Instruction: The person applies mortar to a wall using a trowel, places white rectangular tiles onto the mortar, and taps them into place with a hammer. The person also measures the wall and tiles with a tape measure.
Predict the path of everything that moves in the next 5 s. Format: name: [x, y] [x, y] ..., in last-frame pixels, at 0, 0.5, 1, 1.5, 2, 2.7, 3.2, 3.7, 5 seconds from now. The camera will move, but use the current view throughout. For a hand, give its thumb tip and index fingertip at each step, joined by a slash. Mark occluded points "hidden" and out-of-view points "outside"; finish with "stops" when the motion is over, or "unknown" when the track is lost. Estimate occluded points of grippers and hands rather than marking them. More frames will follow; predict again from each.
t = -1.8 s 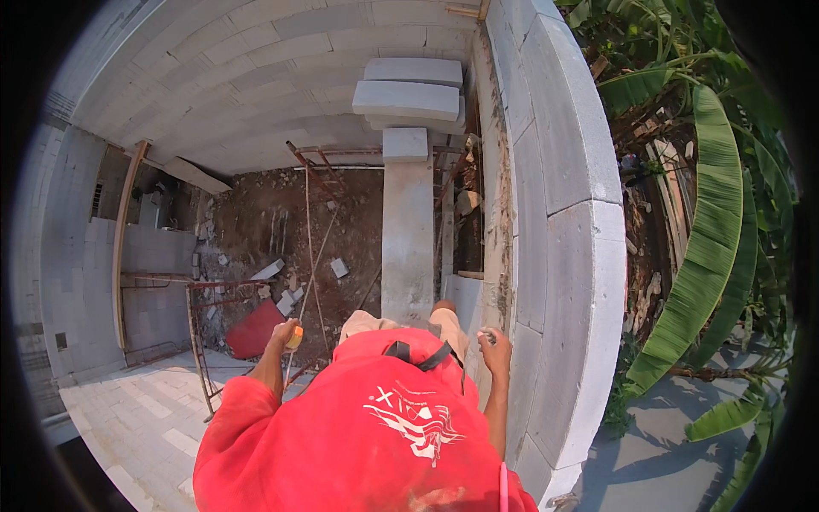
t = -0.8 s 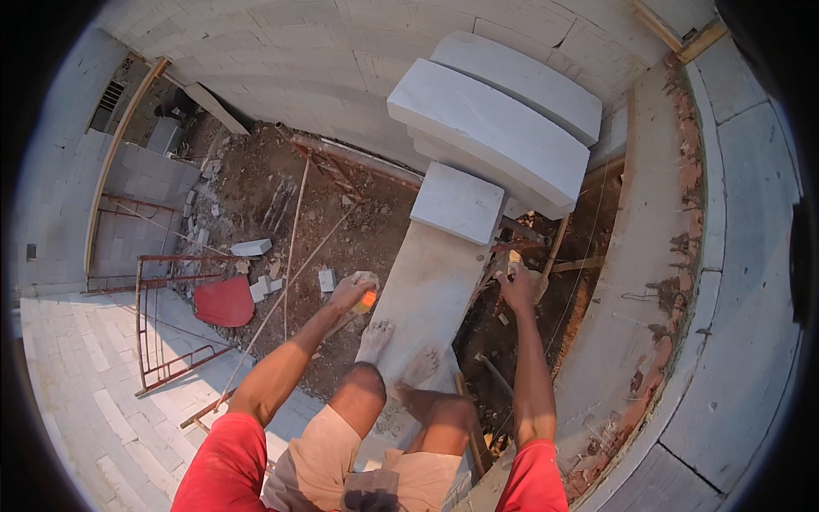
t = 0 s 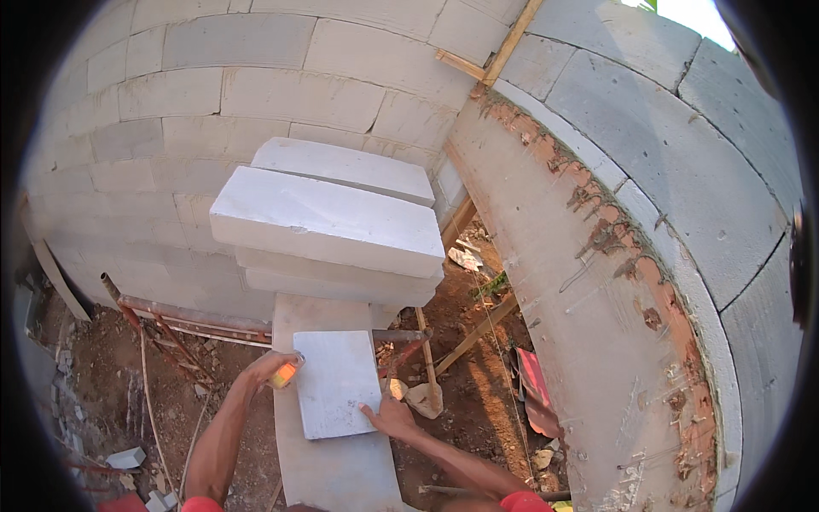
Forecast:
orange tape measure: [284, 374] [370, 414] [324, 503] [256, 422] [269, 409] [272, 399] stops
small white rectangular block: [339, 383] [360, 440] stops
left hand: [299, 361]/[299, 368] [386, 419]/[380, 405] [337, 490]/[318, 464] [284, 419]/[278, 415] [292, 412]/[289, 412] [294, 401]/[286, 400] [296, 400]/[289, 400] [291, 397]/[284, 395] [296, 400]/[291, 394]
right hand: [360, 406]/[386, 401] [353, 483]/[353, 470] [342, 483]/[345, 479] [403, 422]/[405, 425] [406, 426]/[405, 414] [424, 420]/[425, 413] [427, 423]/[426, 415] stops

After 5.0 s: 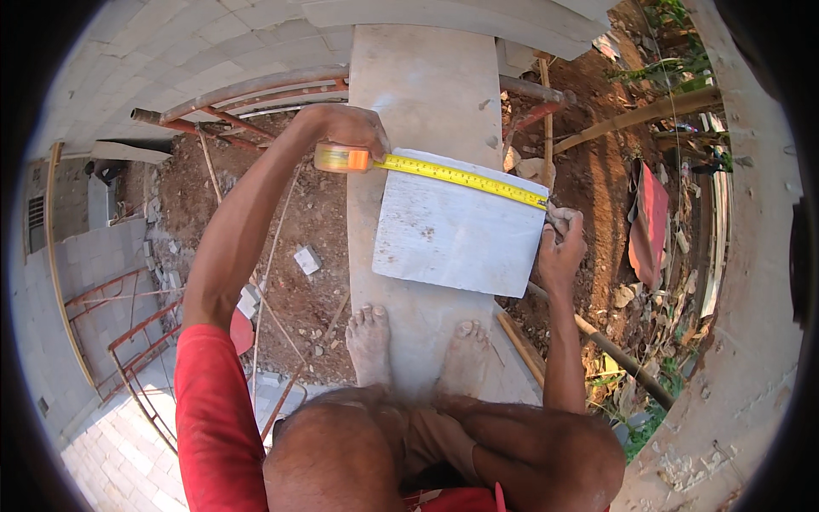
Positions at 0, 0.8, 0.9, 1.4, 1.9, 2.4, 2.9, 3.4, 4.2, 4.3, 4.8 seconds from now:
orange tape measure: [343, 157] [336, 146] [346, 127] [385, 105] [385, 117] [385, 117] [385, 117] [385, 117] hidden hidden hidden
small white rectangular block: [459, 225] [459, 225] [459, 225] [460, 222] [460, 226] [472, 196] [499, 180] [402, 205] hidden hidden hidden
left hand: [377, 163]/[374, 154] [383, 131]/[386, 78] [379, 103]/[382, 53] [411, 108]/[409, 71] [382, 201]/[386, 188] [405, 132]/[411, 129] [453, 221]/[529, 159] [372, 278]/[500, 161] unknown
right hand: [551, 226]/[558, 213] [568, 232]/[589, 213] [565, 232]/[584, 213] [546, 235]/[556, 223] [555, 243]/[520, 231] [591, 232]/[550, 221] [554, 271]/[544, 262] outside unknown

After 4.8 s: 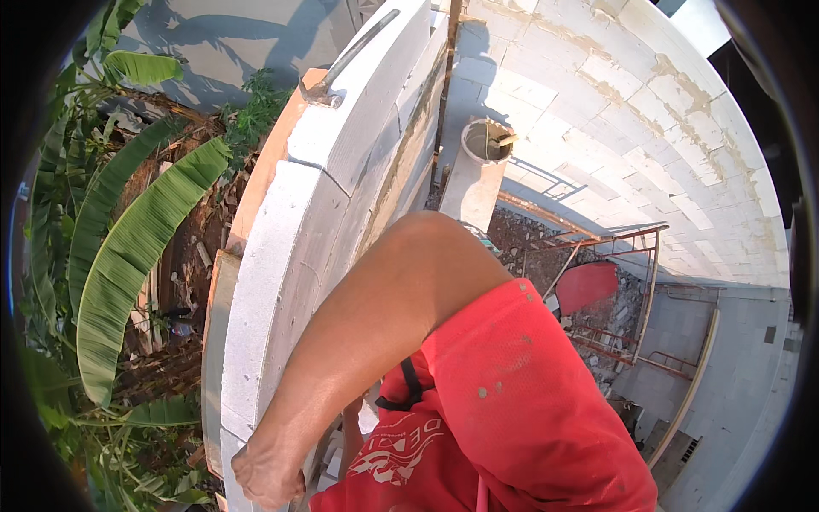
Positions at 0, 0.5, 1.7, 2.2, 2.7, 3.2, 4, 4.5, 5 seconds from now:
small white rectangular block: hidden hidden [466, 158] [466, 159] [468, 156] [468, 126] [468, 126] [467, 160] [466, 157]
wooden-handled trowel: [504, 141] [504, 141] [501, 135] [495, 130] [491, 145] [494, 143] [490, 141] [495, 110] [438, 30]
right hand: [299, 475]/[276, 463] [520, 258]/[523, 251] [510, 148]/[519, 147] [509, 154]/[513, 152] [497, 164]/[503, 164] [513, 168]/[517, 168] [513, 174]/[516, 175] [522, 152]/[523, 152] [468, 75]/[462, 72]

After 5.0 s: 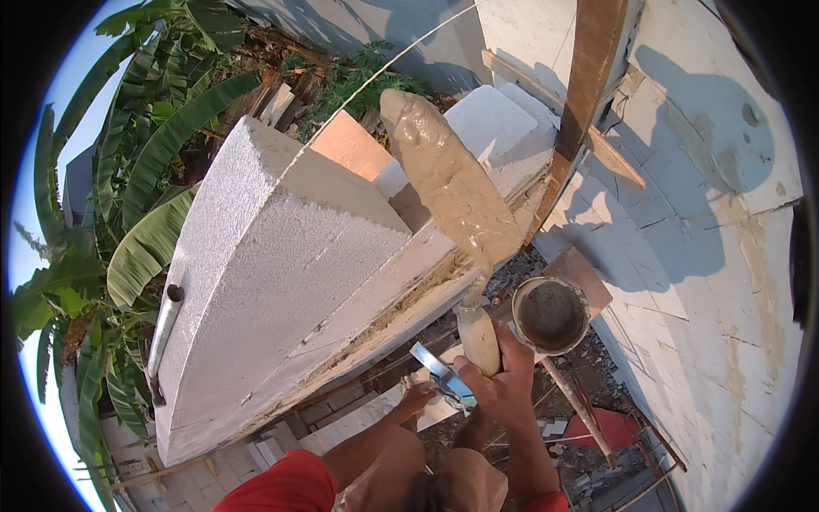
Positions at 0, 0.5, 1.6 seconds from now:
wooden-handled trowel: [458, 209] [471, 235] [407, 249]
left hand: [439, 390]/[437, 384] [447, 402]/[446, 397] [442, 406]/[444, 401]
right hand: [459, 362]/[471, 330] [466, 381]/[486, 339] [418, 405]/[450, 360]

